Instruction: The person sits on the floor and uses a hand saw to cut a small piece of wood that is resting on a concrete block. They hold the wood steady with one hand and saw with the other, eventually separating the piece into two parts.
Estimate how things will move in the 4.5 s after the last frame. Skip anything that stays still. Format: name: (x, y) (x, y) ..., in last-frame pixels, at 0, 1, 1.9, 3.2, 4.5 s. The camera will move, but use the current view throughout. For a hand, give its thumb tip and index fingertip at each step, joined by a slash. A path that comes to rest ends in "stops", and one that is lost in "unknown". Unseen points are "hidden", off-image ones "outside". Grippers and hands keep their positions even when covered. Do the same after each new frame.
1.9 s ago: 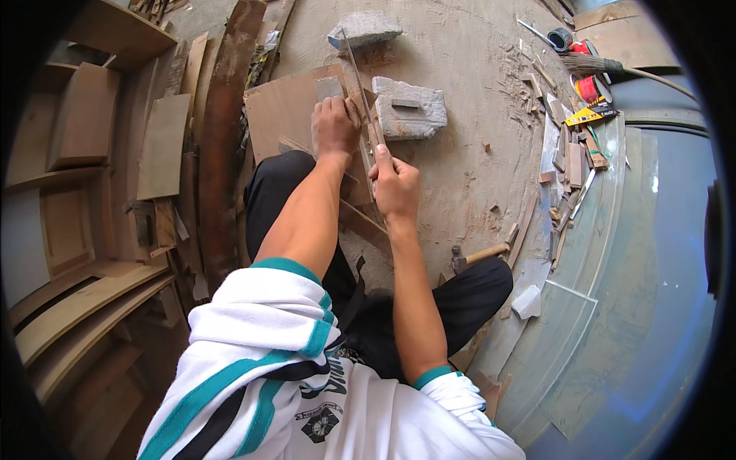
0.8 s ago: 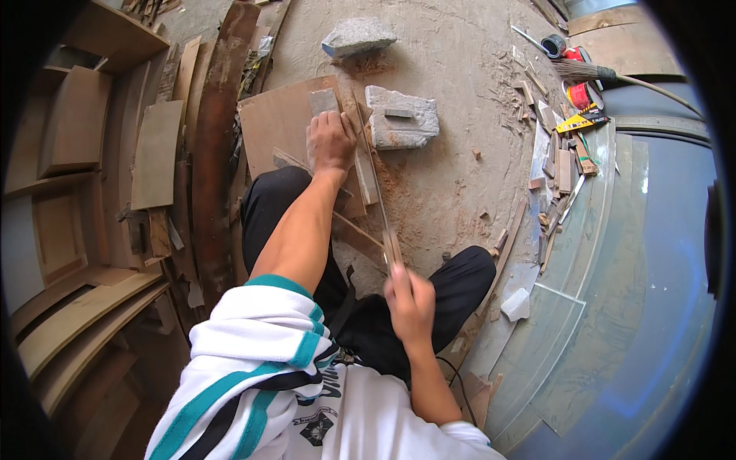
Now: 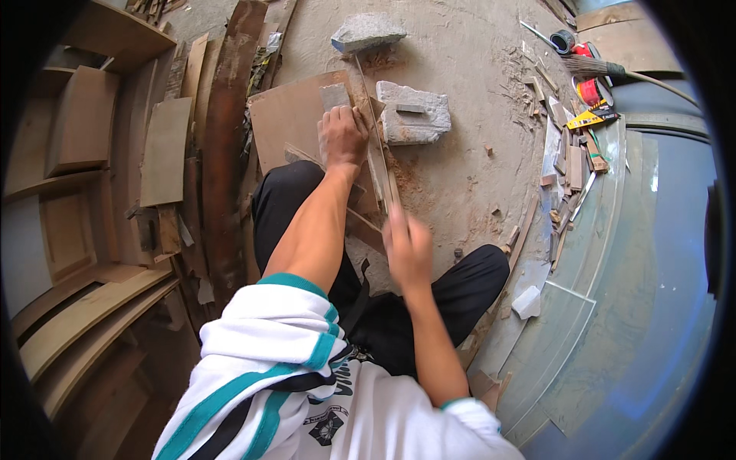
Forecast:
hand saw with wooden handle: (381, 161) (398, 228) (399, 234) (398, 226) (388, 190)
right hand: (397, 209)/(389, 239) (414, 302)/(405, 323) (412, 297)/(404, 322) (406, 291)/(400, 306) (399, 245)/(393, 254)

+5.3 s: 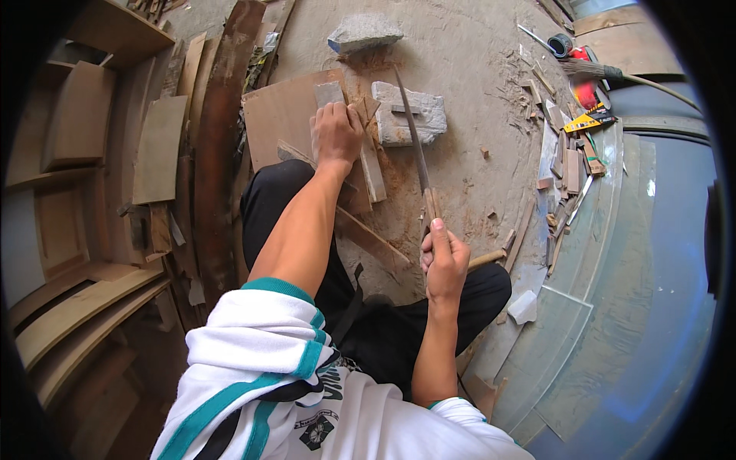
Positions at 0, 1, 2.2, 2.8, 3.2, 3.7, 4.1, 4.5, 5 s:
hand saw with wooden handle: (422, 172) (458, 294) (446, 257) (432, 253) (418, 233) (395, 187) (391, 209) (384, 167) (380, 132)
frame of crossed wooden slats: (345, 221) (337, 212) (347, 221) (350, 229) (335, 206) (341, 216) stops
small flat grey strip: (329, 94) hidden (341, 123) (341, 123) (331, 100) stops
left hand: (355, 106)/(347, 112) (382, 114)/(378, 99) (382, 247)/(380, 237) (403, 206)/(379, 204) (362, 109)/(349, 107) (363, 111)/(349, 109) (348, 102)/(312, 96) (346, 112)/(308, 100) (349, 110)/(316, 95)
right hand: (440, 219)/(425, 250) (473, 350)/(446, 363) (468, 306)/(443, 321) (452, 293)/(430, 307) (431, 289)/(415, 303) (403, 244)/(394, 266) (399, 266)/(389, 285) (398, 227)/(388, 252) (378, 177)/(380, 199)

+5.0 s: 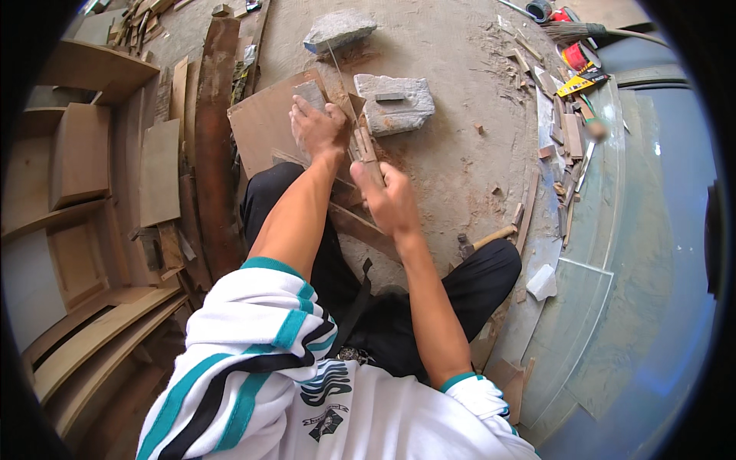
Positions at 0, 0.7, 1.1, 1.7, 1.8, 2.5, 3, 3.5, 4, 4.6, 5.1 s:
hand saw with wooden handle: (354, 121) (356, 125) (376, 179) (382, 199) (368, 159) (361, 160) (384, 158) (376, 164) (373, 164) (371, 169) (367, 176)
frame of crossed wooden slats: (339, 216) (346, 216) (341, 222) (336, 220) (340, 217) (345, 211) (351, 212) (337, 202) (330, 199) (335, 204) (340, 219)
small flat grey strip: (308, 95) (308, 103) (308, 101) (310, 101) (316, 101) (310, 100) (326, 97) (321, 102) (323, 104) (304, 109) (304, 107)
left hand: (329, 107)/(296, 98) (336, 120)/(319, 124) (337, 125)/(322, 134) (333, 123)/(322, 133) (337, 122)/(324, 132) (339, 119)/(329, 127) (363, 127)/(341, 114) (353, 140)/(332, 107) (358, 147)/(337, 101) (356, 127)/(326, 104) (335, 109)/(296, 105)
right hand: (359, 164)/(367, 187) (375, 160)/(369, 187) (382, 231)/(386, 239) (394, 247)/(387, 249) (383, 197)/(379, 210) (379, 192)/(384, 214) (403, 209)/(403, 234) (391, 206)/(389, 223) (388, 205)/(387, 224) (388, 213)/(387, 231) (381, 222)/(382, 240)

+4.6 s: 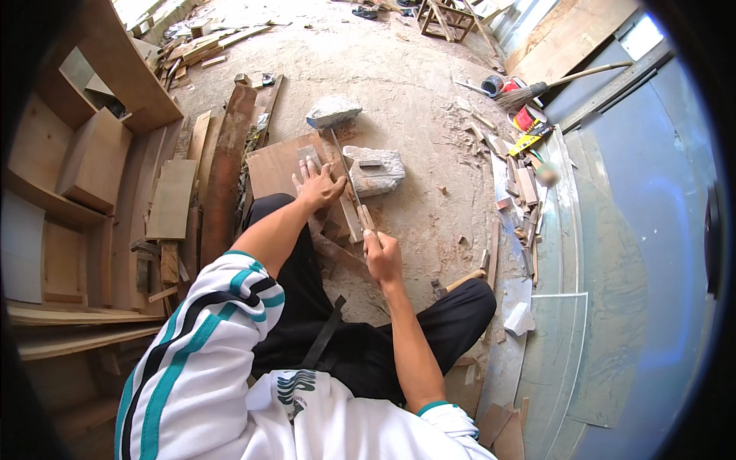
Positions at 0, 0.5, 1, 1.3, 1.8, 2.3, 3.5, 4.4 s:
hand saw with wooden handle: (357, 198) (354, 199) (358, 192) (357, 191) (355, 200) (354, 198) (361, 213) (355, 222)
frame of crossed wooden slats: (323, 244) (327, 255) (318, 258) (309, 247) (308, 244) (316, 249) (326, 263) (322, 252)
small flat grey strip: (308, 158) (306, 159) (306, 161) (305, 159) (312, 141) hidden (302, 168) (316, 164)
left hand: (344, 179)/(322, 162) (329, 164)/(299, 160) (318, 168)/(297, 162) (316, 164)/(296, 153) (329, 149)/(313, 146) (333, 158)/(312, 151) (320, 173)/(303, 162) (318, 173)/(298, 172)
right hand: (369, 232)/(368, 251) (364, 231)/(365, 251) (368, 222)/(371, 243) (365, 218)/(367, 240) (360, 228)/(360, 251) (359, 230)/(358, 251) (376, 241)/(377, 268) (366, 256)/(366, 272)

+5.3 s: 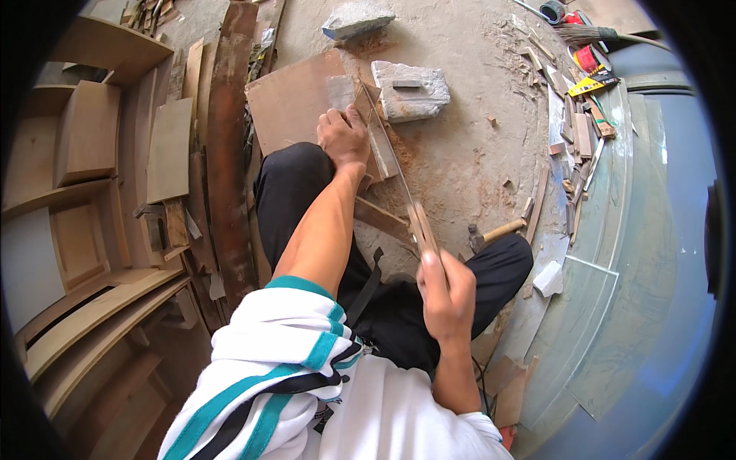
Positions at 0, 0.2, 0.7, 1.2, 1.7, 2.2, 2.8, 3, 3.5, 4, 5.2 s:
hand saw with wooden handle: (407, 195) (388, 131) (389, 126) (395, 156) (398, 186) (406, 136) (398, 120) (396, 120) (384, 118) (370, 102) (369, 94)
frame of crossed wooden slats: (361, 209) (365, 209) (367, 209) (362, 211) (360, 210) (363, 233) (352, 214) (342, 206) (328, 203) (304, 187) (331, 189)
small flat grey strip: (340, 93) (347, 92) (349, 94) (342, 95) (337, 97) (356, 100) (349, 92) (351, 87) (340, 91) hidden hidden
left hand: (353, 107)/(344, 117) (354, 107)/(346, 117) (358, 110)/(352, 120) (351, 111)/(348, 120) (347, 114)/(343, 122) (371, 124)/(367, 130) (366, 109)/(357, 108) (369, 98)/(342, 72) (358, 98)/(329, 75) (344, 83)/(329, 79) (351, 79)/(336, 76)
right hand: (430, 242)/(424, 273) (409, 184)/(407, 216) (409, 179)/(406, 207) (408, 194)/(404, 212) (412, 218)/(408, 243) (401, 183)/(396, 201) (395, 162)/(388, 179) (393, 158)/(388, 175) (387, 148)/(380, 172) (378, 115)/(372, 138) (372, 125)/(370, 141)

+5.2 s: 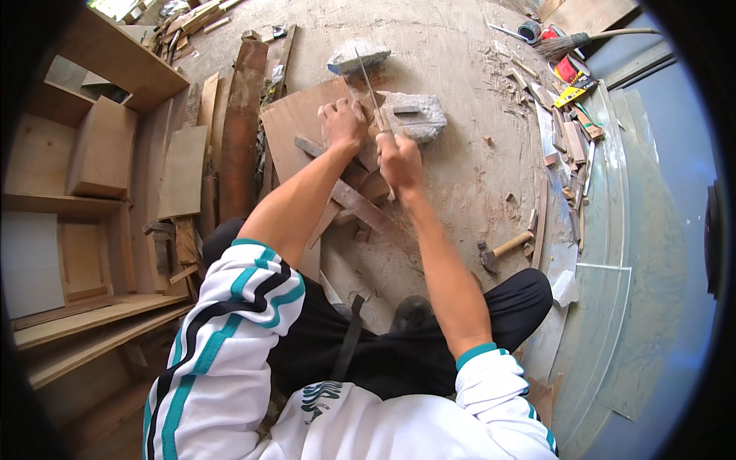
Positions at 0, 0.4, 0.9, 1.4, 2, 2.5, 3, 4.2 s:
hand saw with wooden handle: (376, 108) (380, 110) (378, 110) (398, 111) (395, 101) (406, 104) (390, 92) (385, 89)
frame of crossed wooden slats: (344, 193) (348, 195) (358, 201) (359, 206) (358, 206) (376, 214) (360, 212) (361, 212)
left hand: (358, 102)/(344, 102) (356, 100)/(341, 104) (353, 106)/(340, 115) (351, 118)/(340, 120) (351, 116)/(341, 119) (354, 117)/(346, 119) stops
right hand: (380, 135)/(379, 153) (384, 138)/(386, 156) (381, 149)/(386, 169) (408, 132)/(409, 163) (404, 120)/(410, 150) (420, 123)/(428, 159) (400, 106)/(402, 138) (391, 104)/(393, 132)

